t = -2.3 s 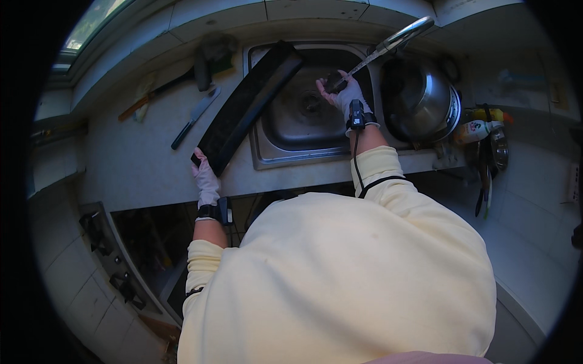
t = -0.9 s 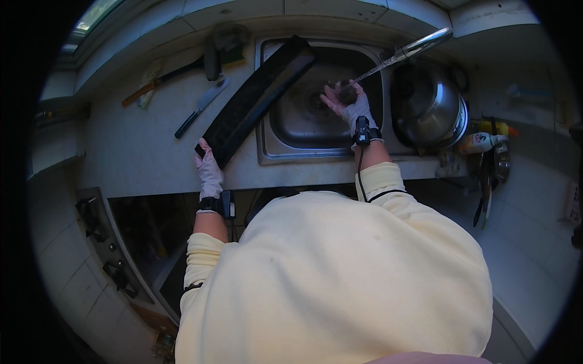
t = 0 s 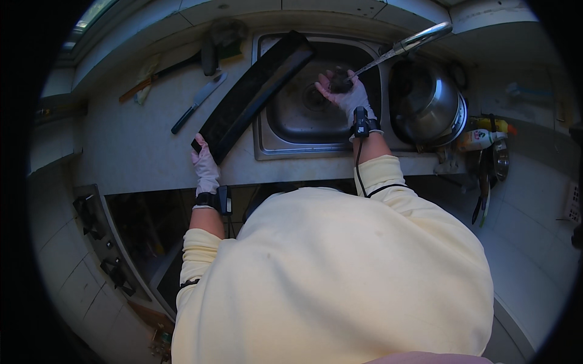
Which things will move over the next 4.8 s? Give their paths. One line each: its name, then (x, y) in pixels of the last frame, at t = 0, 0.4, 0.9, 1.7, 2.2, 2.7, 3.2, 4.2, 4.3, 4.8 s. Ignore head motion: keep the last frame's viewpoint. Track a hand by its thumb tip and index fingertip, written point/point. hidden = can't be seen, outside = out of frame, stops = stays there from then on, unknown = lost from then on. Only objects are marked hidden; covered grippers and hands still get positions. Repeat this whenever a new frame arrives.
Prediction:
long black grease tray: (252, 94) (253, 93) (254, 95) (265, 115) (263, 112) (265, 112) (259, 106) stops
steel wool scrubber: (340, 82) (347, 87) (348, 103) (338, 107) (332, 110) stops
left hand: (200, 137)/(201, 134) (198, 136)/(201, 136) (201, 140)/(201, 139) (203, 149)/(204, 148) (203, 146)/(206, 145) (203, 147)/(203, 147) (199, 144)/(201, 143) (205, 143)/(203, 143) (205, 144)/(203, 144) (213, 138)/(207, 137)
right hand: (351, 75)/(339, 71) (350, 73)/(342, 74) (342, 99)/(346, 96) (320, 86)/(326, 76) (330, 81)/(331, 73) (347, 77)/(341, 75) (331, 80)/(329, 86) (443, 60)/(426, 50) (448, 44)/(433, 38) (428, 38)/(420, 39)

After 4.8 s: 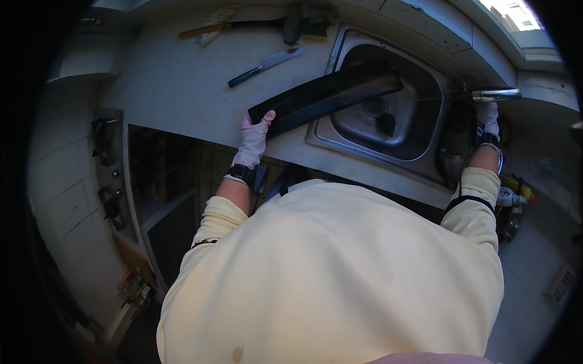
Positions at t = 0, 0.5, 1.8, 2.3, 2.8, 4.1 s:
long black grease tray: (326, 94) (326, 94) (328, 107) (327, 112) (317, 110) (311, 112)
steel wool scrubber: (385, 124) (386, 123) (404, 118) (403, 128) (393, 130) (388, 144)
left hand: (271, 112)/(263, 108) (269, 106)/(263, 108) (261, 92)/(260, 91) (250, 87)/(256, 90) (245, 85)/(246, 89) (260, 86)/(230, 79)
right hand: (489, 90)/(481, 87) (390, 129)/(395, 119) (414, 114)/(411, 108) (411, 119)/(411, 113) (399, 119)/(401, 113) (378, 149)/(380, 129)

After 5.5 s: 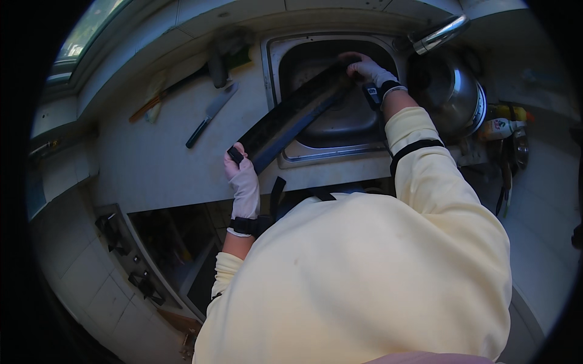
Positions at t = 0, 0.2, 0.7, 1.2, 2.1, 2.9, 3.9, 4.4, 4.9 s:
long black grease tray: (293, 114) (298, 113) (299, 110) (322, 115) (341, 119) (332, 121) (333, 119) (331, 112) (331, 116)
steel wool scrubber: (349, 64) (358, 70) (337, 104) (345, 103) (369, 80) (343, 78) (317, 68) (330, 134) (326, 114)
left hand: (241, 149)/(239, 146) (250, 154)/(250, 149) (268, 144)/(260, 140) (317, 159)/(297, 135) (338, 174)/(326, 156) (347, 178)/(332, 169) (345, 179)/(335, 180) stops
right hand: (348, 71)/(339, 57) (358, 68)/(351, 54) (335, 94)/(335, 94) (339, 95)/(339, 100) (359, 78)/(374, 75) (332, 78)/(347, 66) (320, 73)/(317, 66) (334, 136)/(331, 128) (333, 115)/(327, 106)

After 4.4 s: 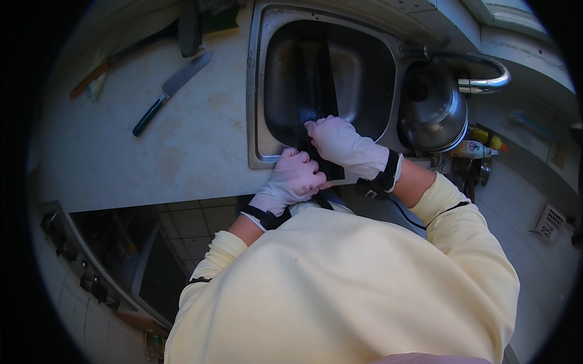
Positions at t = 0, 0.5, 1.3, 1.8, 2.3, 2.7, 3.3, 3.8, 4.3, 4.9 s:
long black grease tray: (318, 106) (318, 112) (320, 115) (321, 118) (319, 127) (319, 129) (317, 125) (317, 121) stops
steel wool scrubber: (310, 130) (307, 105) (305, 54) (313, 58) (308, 60) (306, 60) (309, 71) (312, 75) (310, 55) (313, 83)
left hand: (326, 184)/(314, 184) (325, 182)/(315, 183) (329, 183)/(318, 184) (330, 182)/(319, 183) (334, 185)/(312, 172) (337, 185)/(306, 173) (335, 184)/(308, 176) (334, 183)/(309, 176) stops
right hand: (315, 134)/(311, 123) (316, 108)/(310, 97) (313, 73)/(311, 66) (311, 63)/(315, 56) (307, 61)/(309, 53) (305, 59)/(304, 48) (314, 84)/(311, 73) (315, 77)/(313, 71) (314, 66)/(313, 59) (316, 87)/(314, 81)

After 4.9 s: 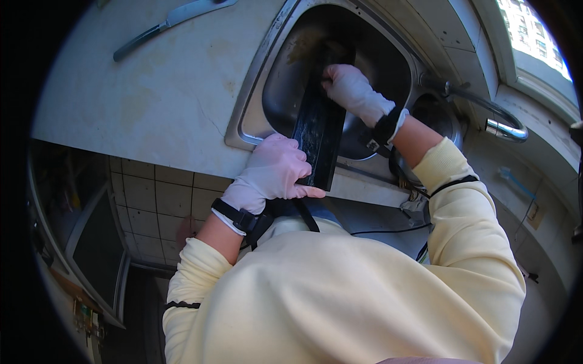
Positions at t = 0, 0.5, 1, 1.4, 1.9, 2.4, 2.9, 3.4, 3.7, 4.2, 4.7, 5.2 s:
steel wool scrubber: (322, 79) (318, 88) (319, 79) (313, 94) (328, 57) (329, 51) (314, 87) (316, 94) (321, 82) (314, 96) (324, 60) (329, 58)
right hand: (325, 84)/(324, 77) (325, 86)/(323, 78) (324, 83)/(322, 76) (323, 95)/(320, 88) (327, 70)/(325, 63) (329, 69)/(327, 62) (322, 90)/(318, 85) (325, 94)/(321, 89) (328, 88)/(323, 82) (324, 95)/(320, 89) (325, 75)/(323, 69) (329, 75)/(325, 69)

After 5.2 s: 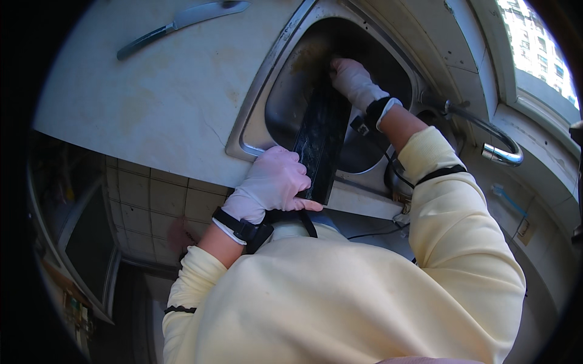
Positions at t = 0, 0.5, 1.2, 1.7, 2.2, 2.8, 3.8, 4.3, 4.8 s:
steel wool scrubber: (332, 67) (322, 104) (331, 70) (333, 75) (318, 103) (333, 67) (338, 90) (339, 77) (346, 70)
right hand: (330, 85)/(327, 78) (330, 106)/(325, 100) (333, 80)/(332, 74) (335, 91)/(331, 80) (331, 105)/(326, 94) (337, 85)/(335, 73) (344, 91)/(341, 72) (338, 93)/(335, 81) (344, 76)/(348, 66)

